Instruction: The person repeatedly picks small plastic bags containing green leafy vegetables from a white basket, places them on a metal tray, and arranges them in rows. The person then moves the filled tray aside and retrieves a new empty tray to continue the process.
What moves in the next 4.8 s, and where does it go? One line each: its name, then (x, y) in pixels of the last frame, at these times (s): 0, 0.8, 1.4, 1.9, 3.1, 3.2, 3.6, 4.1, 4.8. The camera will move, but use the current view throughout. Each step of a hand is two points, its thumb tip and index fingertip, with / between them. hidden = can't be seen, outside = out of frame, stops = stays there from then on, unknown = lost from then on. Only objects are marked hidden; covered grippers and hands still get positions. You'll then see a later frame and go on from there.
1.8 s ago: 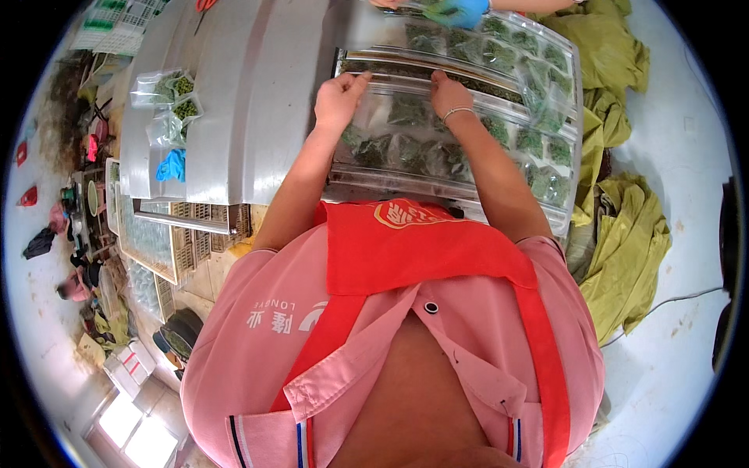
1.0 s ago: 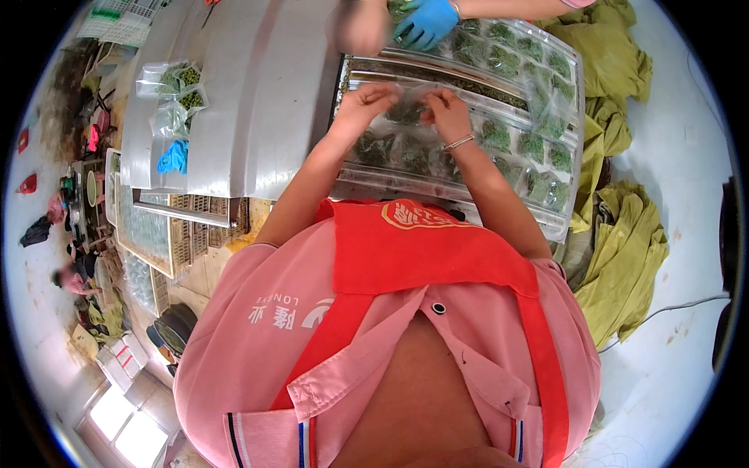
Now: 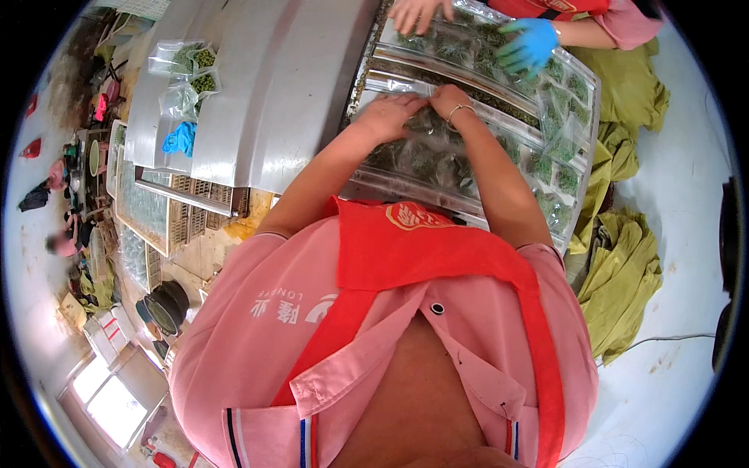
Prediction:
steel vacuum sealer lid: (248, 82) (248, 82) (248, 82) (248, 82) (330, 17) (452, 41) (504, 122) (487, 127) (459, 66)
left hand: (409, 127)/(424, 99) (383, 127)/(396, 102) (394, 155)/(399, 133) (242, 228)/(233, 219) (193, 234)/(154, 239) (257, 235)/(243, 230) (422, 248)/(417, 236) (428, 250)/(427, 235) (234, 250)/(233, 244)
right hand: (431, 99)/(436, 98) (442, 89)/(440, 80) (397, 122)/(388, 97) (302, 142)/(284, 125) (317, 279)/(292, 241) (444, 310)/(438, 285) (512, 265)/(521, 258) (438, 268)/(431, 259) (293, 118)/(284, 110)

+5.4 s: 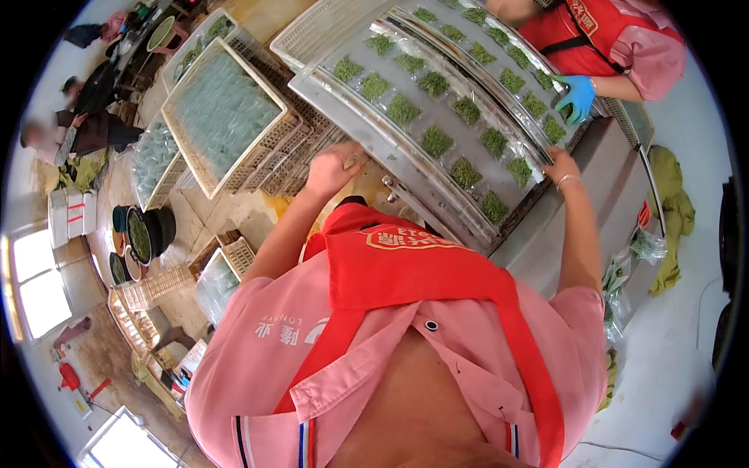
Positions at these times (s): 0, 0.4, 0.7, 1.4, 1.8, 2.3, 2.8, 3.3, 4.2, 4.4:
bunch of vacuum-sealed bags of greens: (433, 119) (436, 120) (439, 122) (421, 109) (411, 90) (362, 34) (342, 41) stops
left hand: (359, 160)/(356, 148) (381, 104)/(372, 65) (392, 114)/(403, 72) (373, 103)/(385, 64) (373, 93)/(387, 55) (334, 35)/(331, 33) (356, 99)/(369, 82) (305, 78)/(306, 72) (235, 179)/(213, 173) (242, 169)/(215, 160)
right hand: (544, 169)/(549, 149) (487, 207)/(519, 170) (479, 178)/(504, 148) (480, 183)/(511, 169) (419, 105)/(454, 75) (376, 23)/(388, 17) (455, 63)/(457, 56) (411, 77)/(414, 76) (266, 135)/(260, 106) (264, 136)/(257, 105)

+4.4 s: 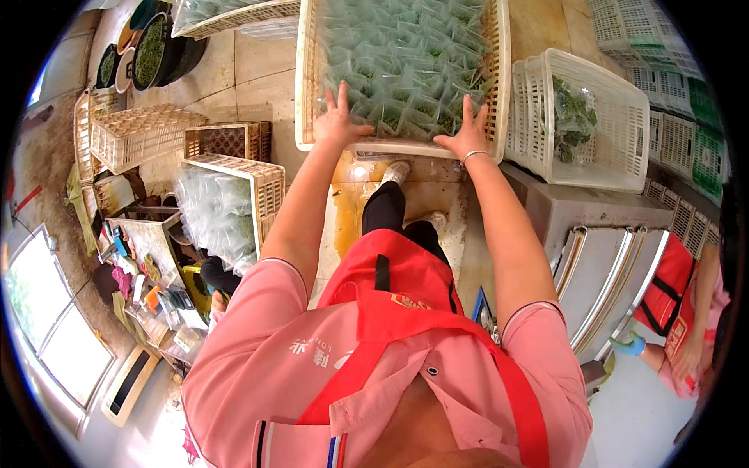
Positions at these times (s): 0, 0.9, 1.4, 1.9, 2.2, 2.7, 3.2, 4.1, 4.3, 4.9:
bunch of open bags of greens: (405, 122) (404, 111) (422, 87) (597, 257) (595, 305) (597, 324) (597, 313) stops
small clear bag of greens: hidden hidden hidden hidden hidden (575, 360) (564, 349) (538, 363) (528, 358) (528, 365)
left hand: (368, 132)/(341, 81) (394, 112)/(389, 98) (407, 80)/(405, 61) (614, 266)/(628, 255) (610, 318)/(619, 313) (620, 316)/(643, 312) (551, 361)/(549, 355) (536, 358)/(530, 351) (520, 353)/(520, 347) (516, 344)/(520, 337)
right hand: (438, 135)/(468, 92) (431, 110)/(423, 100) (468, 92)/(458, 77) (613, 294)/(626, 285) (599, 337)/(608, 332) (594, 358)/(605, 357) (563, 360)/(564, 358) (526, 374)/(522, 372) (512, 363)/(511, 362) (505, 379)/(509, 377)

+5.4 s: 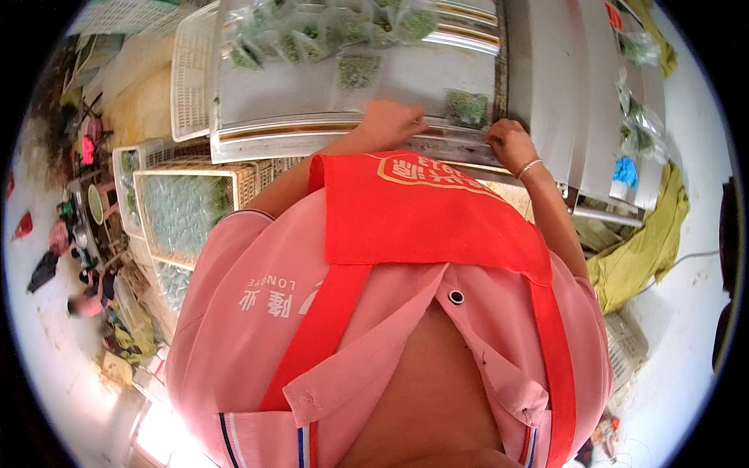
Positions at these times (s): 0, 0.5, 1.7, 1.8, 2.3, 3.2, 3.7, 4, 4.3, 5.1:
small clear bag of greens: (357, 73) (362, 74) (420, 96) (421, 98) (434, 95) stops
small clear bag of greens: hidden hidden hidden (307, 42) (332, 90) (357, 70) (368, 91) (362, 87) hidden hidden
small clear bag of greens: hidden hidden hidden hidden hidden hidden (307, 40) (290, 38) (305, 63) (305, 72)
left hand: (421, 126)/(406, 119) (339, 77)/(339, 85) (377, 102)/(369, 100) (327, 68)/(322, 65) (314, 91)/(314, 91) (335, 86)/(328, 82) (321, 70)/(315, 68) (288, 41)/(280, 36) (292, 76)/(287, 72) (297, 94)/(293, 92)
right hand: (494, 141)/(490, 136) (378, 78)/(379, 83) (445, 101)/(450, 99) (441, 90)/(443, 89) (367, 71)/(355, 91) (376, 87)/(382, 85) (392, 90)/(396, 89) (362, 98)/(365, 94) (338, 74)/(334, 84) (338, 85)/(346, 82)

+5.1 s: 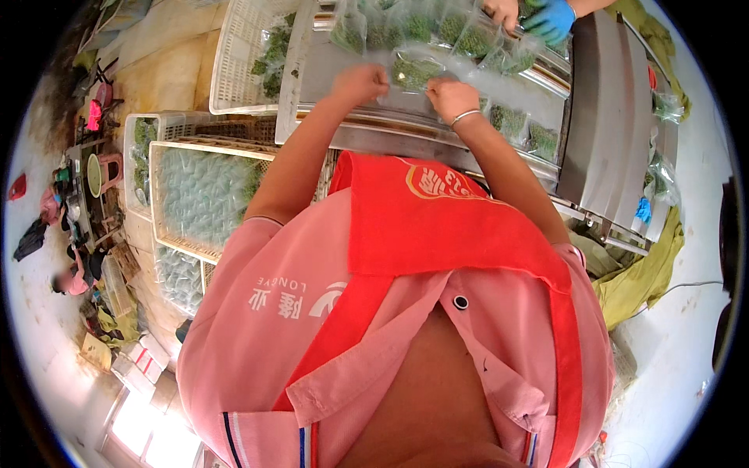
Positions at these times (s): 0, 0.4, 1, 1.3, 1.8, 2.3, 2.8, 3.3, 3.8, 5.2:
small clear bag of greens: (412, 73) (412, 96) (426, 97) stops
small clear bag of greens: (348, 32) (348, 32) (349, 63) (354, 82) (360, 66) (366, 87) stops
small clear bag of greens: hidden hidden hidden hidden hidden (355, 16) (363, 18) (382, 73) (340, 79) (324, 85)
left hand: (384, 91)/(378, 87) (386, 110)/(382, 107) (317, 62)/(326, 69) (331, 77)/(336, 82) (337, 83)/(332, 78) (342, 99)/(335, 101) (367, 33)/(368, 31) (362, 68)/(363, 73) (320, 92)/(312, 90) (462, 77)/(454, 63)
right hand: (430, 93)/(437, 92) (430, 97)/(433, 93) (368, 72)/(369, 69) (373, 91)/(374, 97) (388, 82)/(390, 85) (376, 124)/(377, 116) (391, 76)/(386, 90) (400, 68)/(406, 74) (364, 102)/(369, 99) (541, 55)/(549, 45)

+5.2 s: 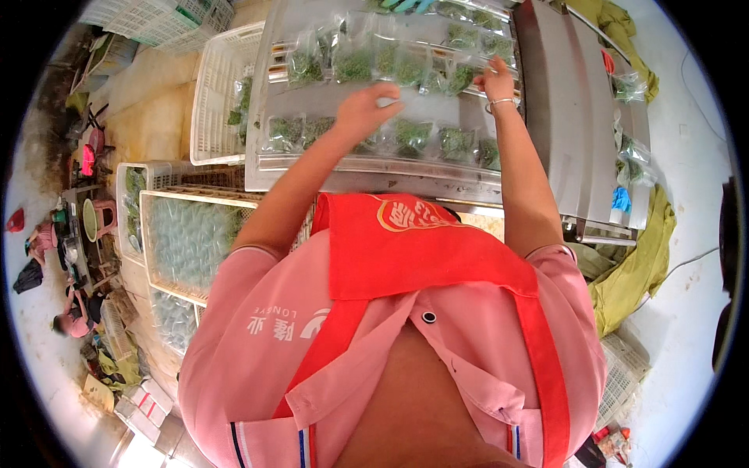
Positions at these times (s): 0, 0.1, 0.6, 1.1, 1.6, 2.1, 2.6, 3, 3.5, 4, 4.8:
small clear bag of greens: (460, 77) (459, 76) (491, 90) (486, 107) (485, 117) (487, 120) (490, 109) stops
small clear bag of greens: (408, 70) (408, 70) (408, 70) (408, 70) (408, 70) (408, 70) (408, 70) (410, 72) (420, 82) (414, 123) (437, 105)
left hand: (401, 106)/(395, 95) (427, 93)/(417, 80) (420, 69)/(422, 73) (466, 88)/(465, 85) (483, 133)/(480, 102) (479, 135)/(474, 112) (487, 134)/(481, 113) (398, 77)/(384, 73) (405, 74)/(400, 70) (388, 104)/(381, 96) (429, 96)/(407, 101)
right hand: (485, 68)/(492, 56) (474, 66)/(472, 60) (505, 90)/(502, 90) (501, 98)/(501, 101) (490, 106)/(494, 107) (500, 92)/(498, 84) (503, 85)/(501, 84) (446, 72)/(448, 62) (442, 79)/(438, 78) (428, 106)/(429, 102) (454, 78)/(451, 72)

